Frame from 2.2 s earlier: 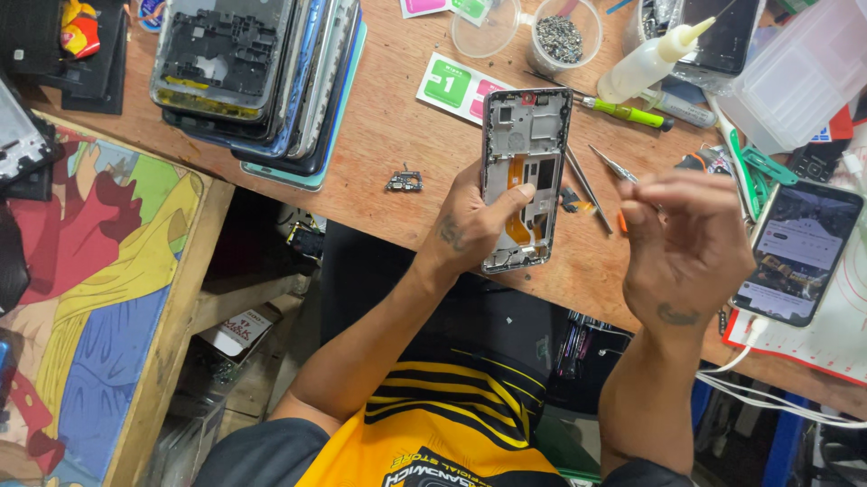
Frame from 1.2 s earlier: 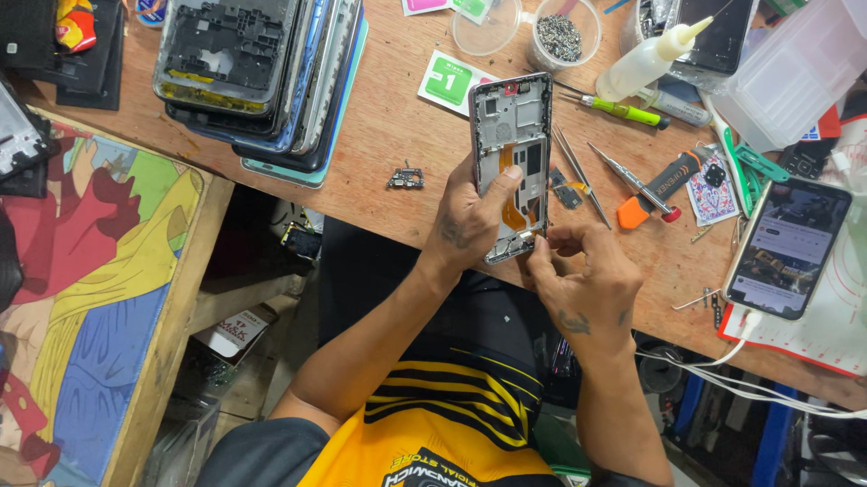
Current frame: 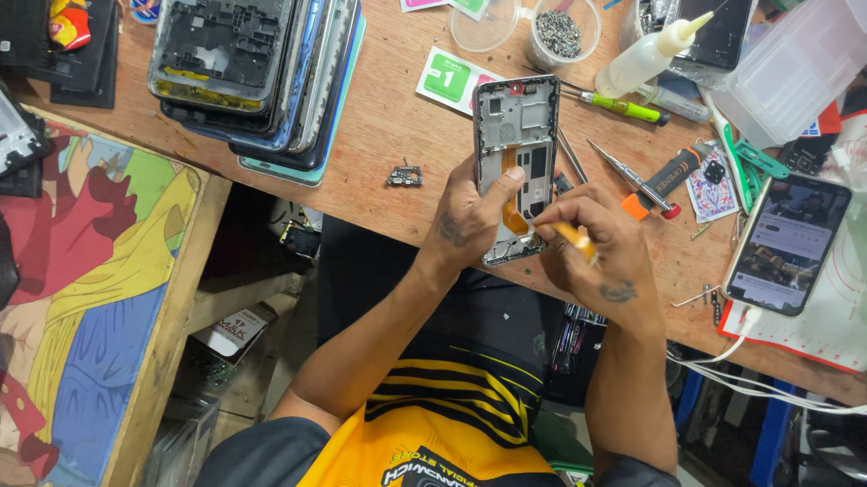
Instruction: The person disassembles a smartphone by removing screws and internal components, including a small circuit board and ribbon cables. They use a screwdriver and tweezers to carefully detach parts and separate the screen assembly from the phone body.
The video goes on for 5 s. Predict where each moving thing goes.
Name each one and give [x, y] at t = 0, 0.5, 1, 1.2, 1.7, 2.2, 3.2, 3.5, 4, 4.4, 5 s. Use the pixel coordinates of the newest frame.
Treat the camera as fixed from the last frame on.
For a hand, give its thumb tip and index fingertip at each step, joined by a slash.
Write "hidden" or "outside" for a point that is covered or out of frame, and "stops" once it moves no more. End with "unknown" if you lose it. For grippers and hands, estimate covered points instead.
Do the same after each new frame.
opened smartphone body: [516, 169] [523, 171] [514, 168] [513, 166] [518, 168] [524, 166] [528, 172] [526, 170] [525, 169] [530, 173] [534, 175]
narrow orange ribbon cable: [569, 233] [586, 232] [583, 205] [544, 214] [540, 194] [541, 191] [545, 196] [544, 195] [588, 217] [602, 236] [585, 241]
left hand: [517, 171]/[543, 161] [524, 175]/[544, 162] [515, 166]/[540, 155] [514, 164]/[537, 158] [518, 163]/[530, 158] [524, 167]/[534, 162] [528, 172]/[537, 168] [526, 170]/[535, 165] [527, 170]/[536, 165] [529, 174]/[537, 166] [533, 180]/[538, 174]
right hand: [540, 232]/[541, 219] [545, 233]/[547, 230] [554, 230]/[557, 217] [553, 241]/[551, 223] [541, 248]/[543, 236] [536, 243]/[548, 230] [544, 242]/[545, 230] [572, 211]/[572, 196] [556, 211]/[559, 205] [571, 228]/[573, 223] [559, 231]/[573, 226]

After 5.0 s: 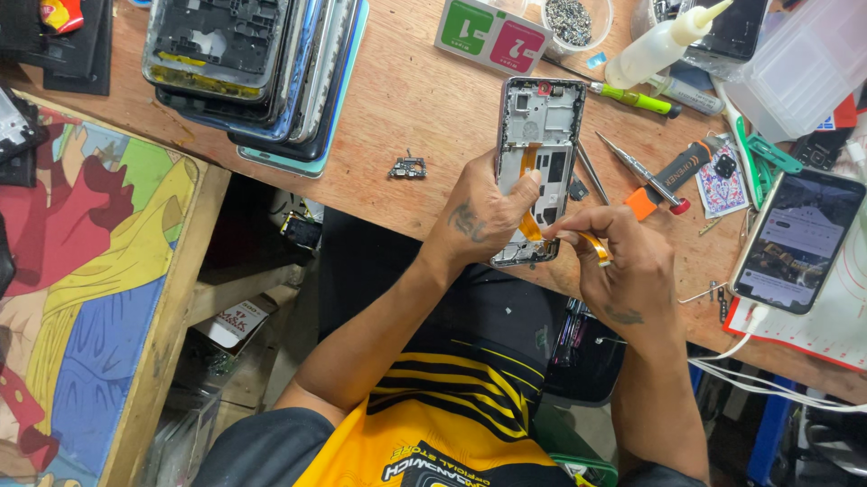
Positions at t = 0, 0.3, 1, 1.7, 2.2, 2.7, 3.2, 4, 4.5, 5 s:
opened smartphone body: [538, 169] [541, 172] [537, 168] [538, 168] [539, 169] [540, 168] [517, 158] [505, 153] [505, 154] [498, 147]
narrow orange ribbon cable: [591, 238] [589, 238] [577, 217] [595, 215] [580, 232] [585, 230] [556, 195] [570, 182] [560, 194] [567, 197]
wide orange ribbon cable: [527, 193] [529, 196] [526, 194] [526, 192] [527, 193] [529, 193] [517, 186] [507, 182] stops
metal tweezers: [593, 176] [593, 176] [593, 176] [593, 176] [593, 176] [593, 176] [593, 176] [600, 260] [596, 265] [583, 254]
left hand: [537, 174]/[542, 168] [539, 180]/[544, 173] [535, 171]/[542, 165] [536, 170]/[540, 160] [536, 172]/[538, 170] [537, 175]/[539, 176] [520, 155]/[531, 153] [502, 154]/[526, 138] [496, 155]/[534, 138] [497, 158]/[523, 143]
right hand: [564, 228]/[578, 222] [564, 229]/[573, 223] [563, 235]/[569, 198] [550, 237]/[559, 230] [556, 238]/[561, 230] [553, 239]/[557, 229] [614, 193]/[623, 175] [616, 278]/[626, 258] [605, 281]/[614, 264] [577, 262]/[585, 252]

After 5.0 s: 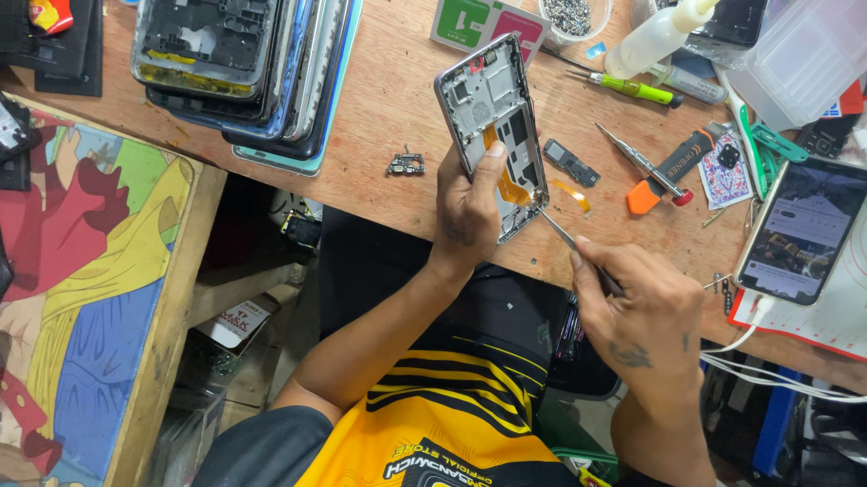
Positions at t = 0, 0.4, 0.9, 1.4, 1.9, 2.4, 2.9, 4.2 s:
opened smartphone body: [494, 138] [488, 141] [483, 144] [486, 143] [476, 148] [475, 150] [480, 149] [490, 149]
narrow orange ribbon cable: [566, 188] [572, 181] [574, 164] [573, 179] [564, 154] [567, 166] [556, 153] [543, 148]
metal tweezers: [576, 246] [564, 239] [562, 235] [575, 222] [559, 223] [600, 226] [604, 176] [617, 188]
needle-tip squeeze bottle: [657, 37] [657, 37] [657, 37] [657, 37] [657, 37] [657, 37] [657, 37] [653, 259]
left hand: [494, 149]/[521, 133] [494, 154]/[507, 142] [494, 160]/[507, 166] [497, 153]/[525, 134] [488, 156]/[510, 137] [486, 156]/[509, 135] [488, 156]/[508, 131] [486, 146]/[523, 130]
right hand: [577, 254]/[585, 244] [563, 257]/[572, 252] [555, 255]/[563, 245] [583, 238]/[589, 235] [557, 247]/[564, 242] [603, 255]/[614, 249] [611, 198]/[630, 194] [639, 282]/[630, 226]

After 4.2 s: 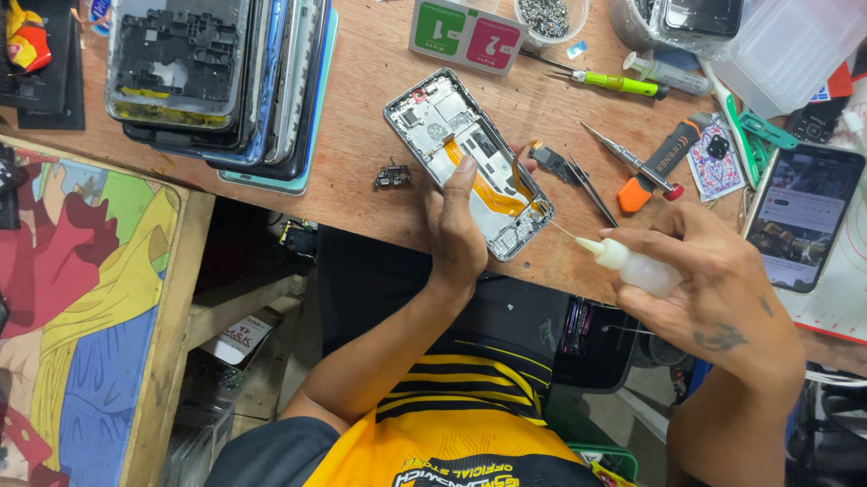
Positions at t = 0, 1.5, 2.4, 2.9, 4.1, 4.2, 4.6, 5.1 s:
opened smartphone body: [469, 164] [477, 169] [495, 173] [503, 178] [509, 179] [509, 180] [513, 181] [531, 177]
narrow orange ribbon cable: [522, 160] [524, 167] [547, 190] [556, 202] [572, 210] [576, 225] [614, 174] [640, 195]
wide orange ribbon cable: [478, 184] [484, 189] [501, 193] [507, 199] [508, 198] [508, 198] [512, 200] [522, 195]
needle-tip squeeze bottle: [637, 266] [663, 205] [647, 106] stops
left hand: [464, 162]/[501, 142] [469, 166]/[511, 153] [483, 165]/[523, 150] [495, 166]/[522, 156] [518, 206]/[537, 190] [518, 208]/[534, 192] [522, 206]/[541, 186] [524, 174]/[506, 97]
right hand: [625, 289]/[613, 233] [626, 227]/[662, 189] [629, 129]/[709, 101] [537, 238]/[535, 221] [547, 236]/[550, 234] [545, 238]/[548, 234] [578, 209]/[579, 210] [608, 215]/[607, 202]

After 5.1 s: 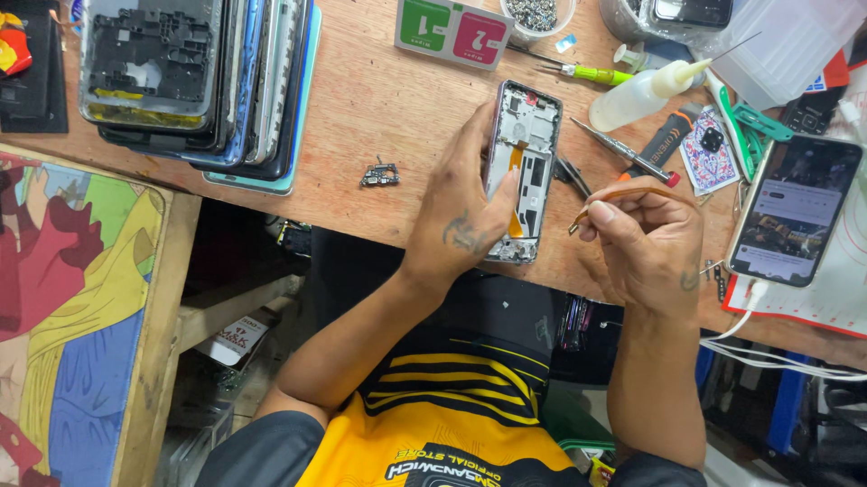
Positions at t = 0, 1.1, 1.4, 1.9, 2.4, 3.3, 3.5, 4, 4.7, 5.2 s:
opened smartphone body: [522, 172] [500, 180] stops
narrow orange ribbon cable: [637, 189] [546, 231] [510, 209] [410, 109] [379, 139] stops
left hand: [514, 169]/[495, 90] [505, 227]/[505, 243] [449, 193]/[458, 186] [325, 210]/[323, 188] [425, 230]/[420, 181] [493, 241]/[497, 231] [493, 247]/[498, 235] [501, 237]/[496, 230] [498, 237]/[490, 222] [488, 239]/[477, 235]
right hand: [602, 210]/[601, 197] [612, 260]/[582, 217] [543, 233]/[554, 215] [390, 151]/[374, 143] [549, 209]/[553, 186] [533, 219]/[534, 212] [535, 225]/[536, 211] [519, 230]/[520, 221] [514, 228]/[503, 216] [507, 226]/[515, 218]

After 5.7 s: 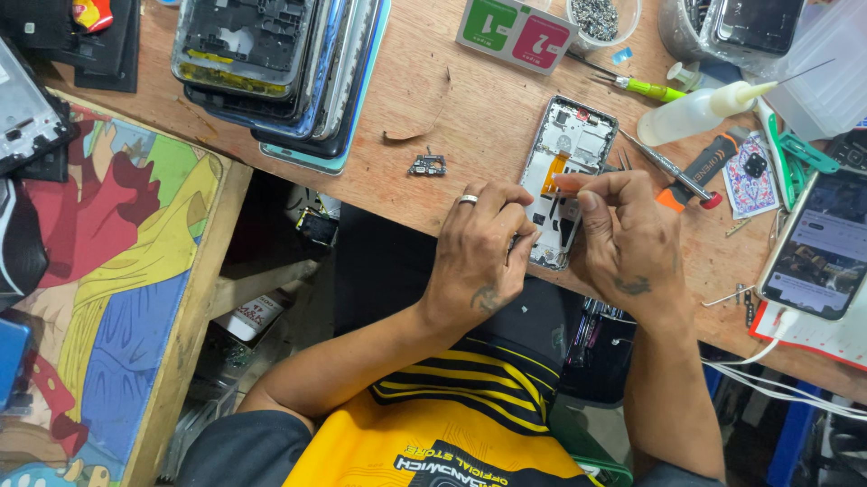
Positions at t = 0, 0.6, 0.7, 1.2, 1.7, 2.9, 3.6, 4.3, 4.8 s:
opened smartphone body: [564, 180] [564, 180] [564, 180] [564, 180] [564, 180] [559, 171] [581, 167] [606, 175] [595, 167]
wide orange ribbon cable: [554, 179] [606, 164] [612, 164] [598, 120] [413, 84] stops
left hand: [533, 239]/[528, 235] [532, 239]/[525, 237] [532, 239]/[525, 237] [533, 239]/[525, 237] [529, 239]/[522, 228] [519, 206]/[507, 153] [573, 197]/[561, 148] [564, 208]/[569, 174] [551, 198]/[555, 164]
right hand: [583, 192]/[595, 193] [655, 157]/[652, 158] [664, 157]/[657, 156] [655, 153]/[665, 157] [427, 134]/[421, 96] [571, 233]/[592, 187] [575, 257]/[581, 211] [667, 242]/[623, 208] [669, 219]/[671, 187]

